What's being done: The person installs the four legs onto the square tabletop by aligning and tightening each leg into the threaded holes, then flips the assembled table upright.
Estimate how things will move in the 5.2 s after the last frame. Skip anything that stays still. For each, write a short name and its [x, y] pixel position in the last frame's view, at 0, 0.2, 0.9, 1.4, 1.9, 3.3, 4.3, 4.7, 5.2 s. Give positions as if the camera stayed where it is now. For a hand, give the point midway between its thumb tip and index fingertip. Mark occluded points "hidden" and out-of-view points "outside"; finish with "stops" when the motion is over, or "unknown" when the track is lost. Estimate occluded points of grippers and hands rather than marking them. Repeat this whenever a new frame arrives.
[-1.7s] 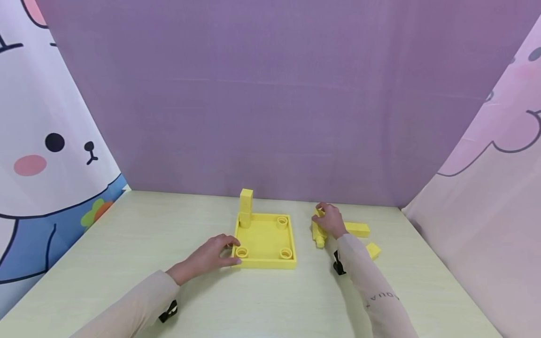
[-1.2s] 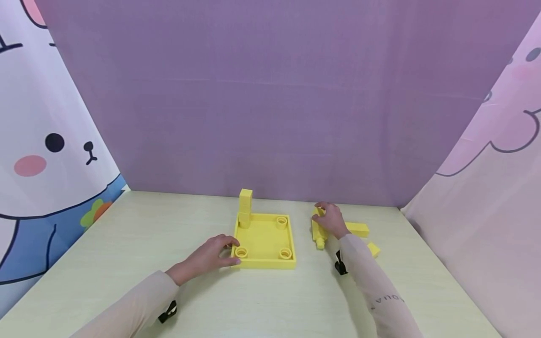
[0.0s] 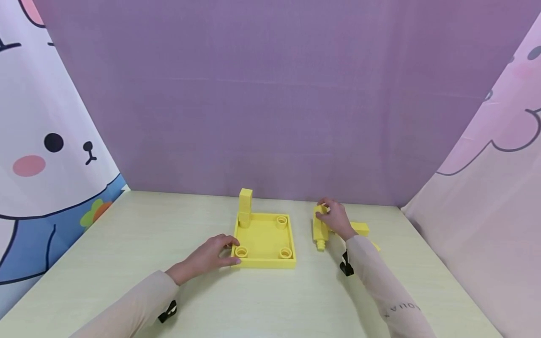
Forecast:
yellow square table leg: [320, 228] [321, 228] [322, 227] [321, 223] [318, 216] [298, 199] [286, 205] stops
right hand: [315, 210] [316, 209] [316, 209] [316, 206] [314, 201] [297, 187] [286, 193] stops

